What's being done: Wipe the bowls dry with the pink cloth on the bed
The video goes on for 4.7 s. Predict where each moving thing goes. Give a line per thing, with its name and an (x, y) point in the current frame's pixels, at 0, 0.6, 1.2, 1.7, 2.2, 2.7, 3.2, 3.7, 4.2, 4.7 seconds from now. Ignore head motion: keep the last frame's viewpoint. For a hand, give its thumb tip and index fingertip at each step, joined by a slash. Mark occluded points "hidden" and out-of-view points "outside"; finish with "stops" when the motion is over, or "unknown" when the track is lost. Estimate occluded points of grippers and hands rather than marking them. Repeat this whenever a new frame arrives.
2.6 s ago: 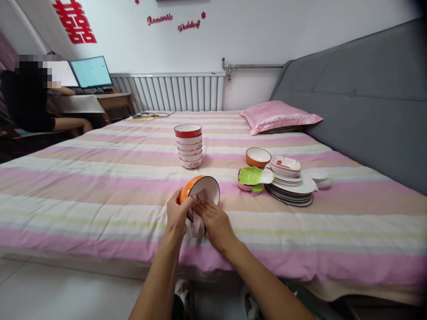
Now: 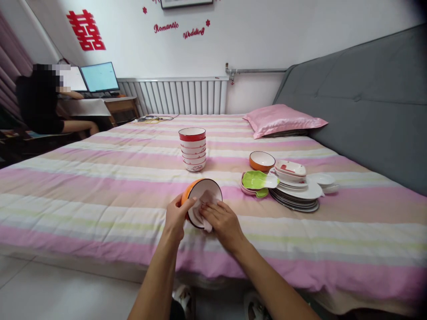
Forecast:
orange bowl with white inside: (202, 200) (206, 191) (200, 198) (189, 198) (188, 198) (194, 198) (212, 203) (183, 194) (180, 194) (185, 194)
pink cloth: (205, 208) (205, 201) (202, 206) (217, 210) (232, 202) (230, 207) (226, 206) (221, 205) (220, 210) (224, 208)
left hand: (197, 197)/(195, 195) (206, 203)/(196, 188) (193, 199)/(192, 190) (182, 195)/(180, 196) (180, 195)/(179, 194) (181, 196)/(184, 188) (197, 199)/(203, 191) (171, 195)/(176, 185) (169, 195)/(172, 185) (174, 195)/(177, 185)
right hand: (208, 217)/(199, 211) (209, 218)/(195, 211) (203, 216)/(192, 209) (227, 207)/(221, 193) (244, 186)/(243, 187) (235, 192)/(235, 189) (219, 204)/(220, 191) (236, 196)/(233, 189) (231, 192)/(227, 194) (244, 184)/(237, 184)

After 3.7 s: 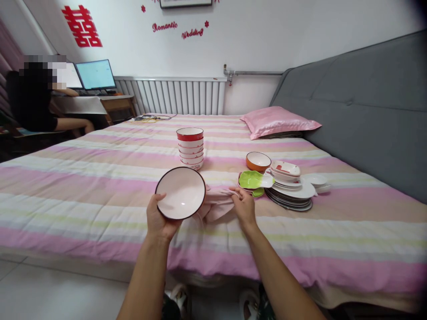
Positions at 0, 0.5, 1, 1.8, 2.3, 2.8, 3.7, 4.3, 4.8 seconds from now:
orange bowl with white inside: (180, 193) (177, 193) (182, 193) (182, 193) (196, 197) (206, 200) (207, 202) (206, 199) (203, 197)
pink cloth: (218, 204) (216, 209) (220, 207) (226, 212) (215, 213) (223, 208) (233, 203) (232, 210) (214, 219)
left hand: (169, 194)/(173, 184) (166, 194)/(169, 184) (171, 194)/(174, 185) (172, 192)/(171, 188) (191, 191)/(190, 192) (203, 195)/(199, 193) (211, 198)/(203, 193) (209, 199)/(198, 189) (201, 195)/(195, 190)
right hand: (232, 196)/(229, 188) (228, 191)/(224, 194) (240, 183)/(233, 183) (244, 182)/(237, 181) (221, 192)/(215, 194) (207, 215)/(193, 215) (212, 200)/(210, 196) (209, 205)/(206, 199) (203, 212)/(194, 210)

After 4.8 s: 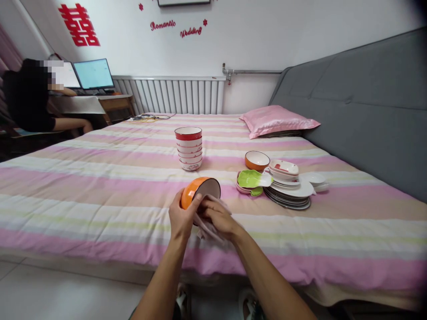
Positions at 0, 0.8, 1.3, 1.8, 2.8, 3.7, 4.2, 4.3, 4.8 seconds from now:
pink cloth: (212, 219) (209, 209) (207, 211) (213, 213) (214, 206) (213, 201) (214, 202) (217, 200) (209, 210)
right hand: (201, 212)/(192, 210) (199, 216)/(197, 212) (195, 229)/(189, 219) (194, 233)/(185, 215) (199, 220)/(189, 216) (199, 217)/(189, 209) (199, 218)/(188, 208) (205, 214)/(195, 202) (196, 222)/(185, 209)

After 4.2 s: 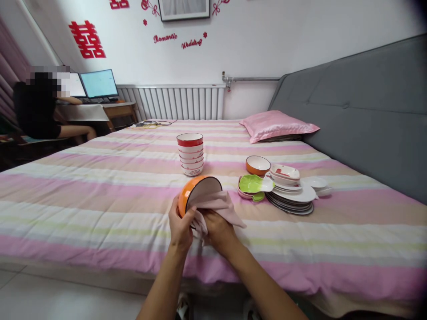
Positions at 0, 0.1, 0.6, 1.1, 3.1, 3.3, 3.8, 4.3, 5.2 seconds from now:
orange bowl with white inside: (199, 199) (199, 200) (203, 197) (200, 201) (214, 203) (216, 204) (217, 207) (213, 216) (210, 222)
pink cloth: (217, 208) (219, 205) (212, 215) (219, 208) (219, 224) (220, 226) (223, 221) stops
right hand: (202, 223)/(191, 213) (208, 219)/(197, 207) (199, 228)/(188, 214) (207, 222)/(198, 210) (208, 210)/(205, 205) (210, 208)/(208, 202) (219, 206)/(219, 198) (223, 206)/(219, 201) (221, 210)/(216, 206)

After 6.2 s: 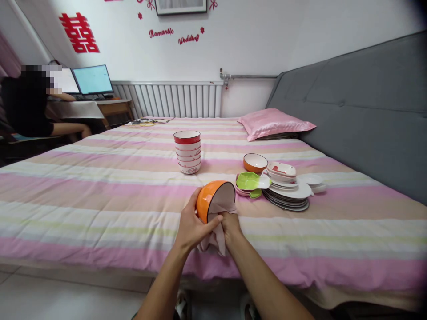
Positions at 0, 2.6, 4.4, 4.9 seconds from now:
left hand: (220, 218)/(204, 187) (217, 212)/(204, 187) (211, 216)/(204, 193) (216, 212)/(205, 194)

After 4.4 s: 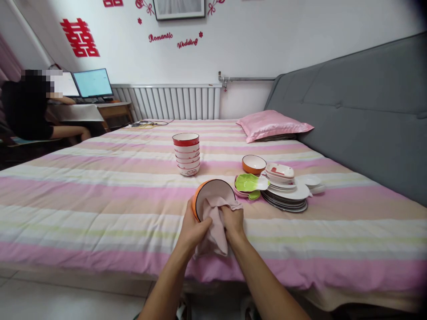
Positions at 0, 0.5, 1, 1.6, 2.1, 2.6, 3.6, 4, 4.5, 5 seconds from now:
orange bowl with white inside: (213, 201) (216, 203) (219, 202) (218, 203) (218, 202) (217, 203) (196, 205) (200, 205) (204, 205) (204, 215)
pink cloth: hidden (218, 225) (216, 229) (216, 224) (209, 222) (209, 223) (202, 230) (205, 232) (207, 231) (213, 227)
left hand: (210, 218)/(202, 195) (214, 214)/(203, 196) (215, 213)/(200, 228) (214, 223)/(208, 235) (197, 206)/(197, 204) (194, 200)/(192, 200) (190, 200)/(197, 202) (193, 203)/(192, 198) (199, 206)/(197, 194) (198, 216)/(201, 197)

